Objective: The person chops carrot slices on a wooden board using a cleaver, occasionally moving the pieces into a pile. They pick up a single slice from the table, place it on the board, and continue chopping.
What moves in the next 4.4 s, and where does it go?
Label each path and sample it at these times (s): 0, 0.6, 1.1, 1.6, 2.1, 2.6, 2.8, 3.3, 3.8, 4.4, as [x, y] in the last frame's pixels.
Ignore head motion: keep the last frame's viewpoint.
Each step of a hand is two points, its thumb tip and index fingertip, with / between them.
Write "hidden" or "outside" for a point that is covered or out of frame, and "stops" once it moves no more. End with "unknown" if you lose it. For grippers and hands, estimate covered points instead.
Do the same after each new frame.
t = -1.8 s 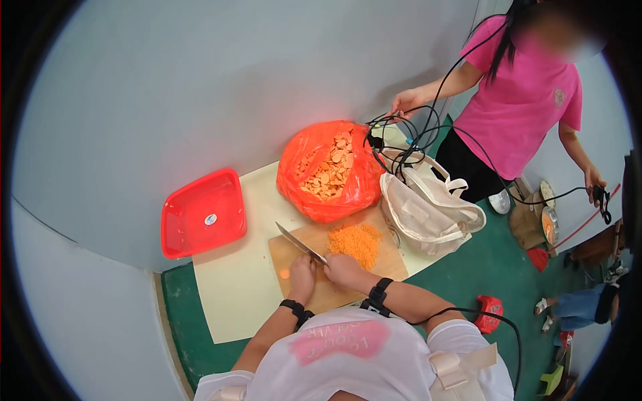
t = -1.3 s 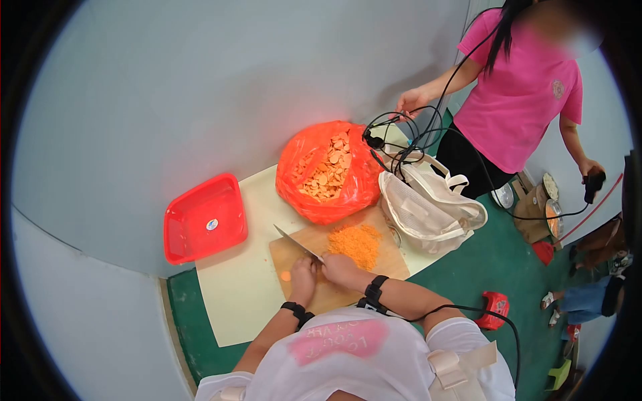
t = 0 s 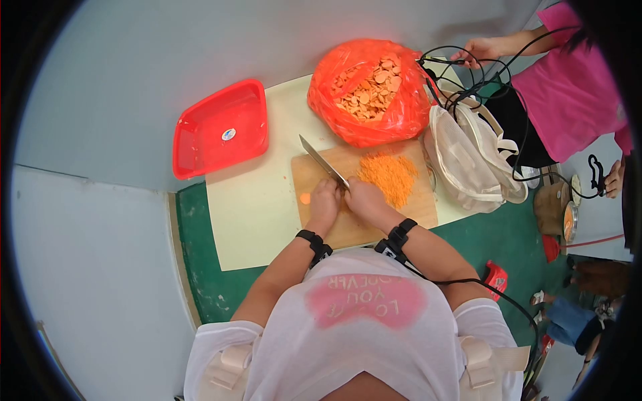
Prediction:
steel cleaver: [324, 162] [326, 163] [331, 168] [332, 165] [326, 169] [320, 169] [316, 173] [323, 166] [325, 177] [319, 173]
left hand: [338, 188]/[336, 186] [339, 189]/[338, 187] [338, 190]/[336, 189] [336, 188]/[337, 186] [338, 188]/[339, 185] [333, 186]/[332, 184] [329, 190]/[329, 190] [317, 198]/[317, 198] [307, 199]/[306, 200] [289, 205]/[289, 204]
right hand: [348, 192]/[354, 190] [350, 196]/[355, 196] [353, 197]/[353, 199] [350, 192]/[349, 193] [344, 196]/[343, 198] [341, 198]/[340, 197] [337, 201]/[337, 199] [345, 201]/[347, 199] [343, 202]/[341, 200] [341, 203]/[347, 201]

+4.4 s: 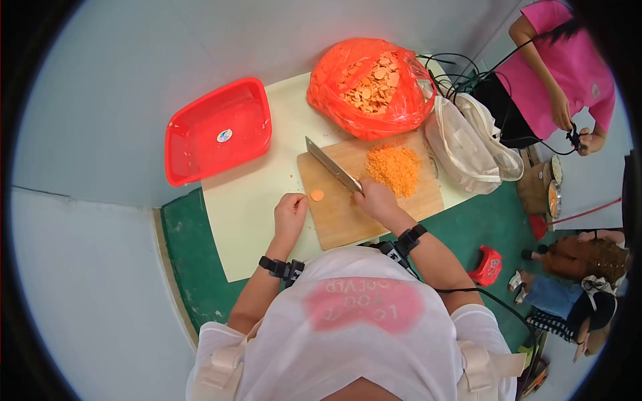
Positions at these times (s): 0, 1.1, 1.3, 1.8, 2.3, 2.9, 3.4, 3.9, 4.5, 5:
steel cleaver: [332, 165] [345, 157] [354, 153] [351, 160] [353, 157] [360, 157] [361, 159] [361, 158] [364, 164] [355, 164]
small batch of chopped carrot: [351, 198] [362, 175] [363, 171] hidden hidden hidden hidden hidden hidden hidden
left hand: [304, 201]/[303, 199] [308, 199]/[308, 198] [309, 202]/[307, 197] [318, 204]/[320, 193] [317, 201]/[320, 195] [318, 200]/[320, 195] [319, 202]/[321, 196] [324, 199]/[324, 196] stops
right hand: [358, 194]/[363, 191] [366, 188]/[372, 185] [375, 186]/[380, 184] [371, 192]/[377, 189] [365, 193]/[372, 190] [371, 193]/[379, 191] [375, 195]/[380, 194] stops

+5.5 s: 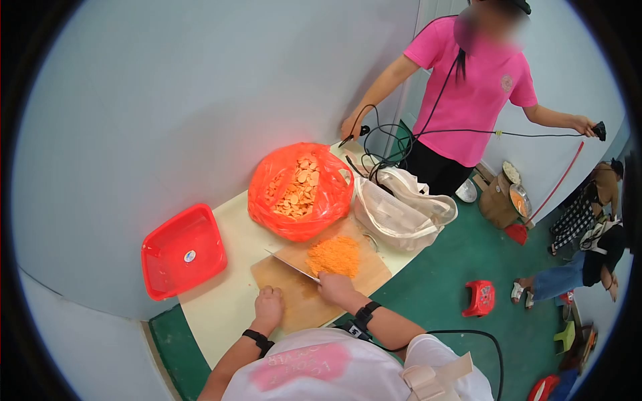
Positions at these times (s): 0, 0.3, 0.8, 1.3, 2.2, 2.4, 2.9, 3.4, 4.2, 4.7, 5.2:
steel cleaver: [292, 266] [292, 265] [292, 265] [293, 265] [293, 265] [294, 265] [293, 265] [286, 276] [273, 279] stops
left hand: [280, 300]/[278, 295] [280, 300]/[278, 295] [281, 301]/[278, 296] [280, 301]/[278, 296] [281, 298]/[279, 295] [288, 296]/[287, 293] [291, 293]/[289, 290] stops
right hand: [320, 287]/[323, 283] [320, 287]/[323, 283] [321, 287]/[324, 283] [320, 286]/[324, 283] [322, 285]/[325, 282] [320, 286]/[325, 282] [320, 286]/[325, 282] [315, 292]/[320, 290] [305, 292]/[309, 290] stops

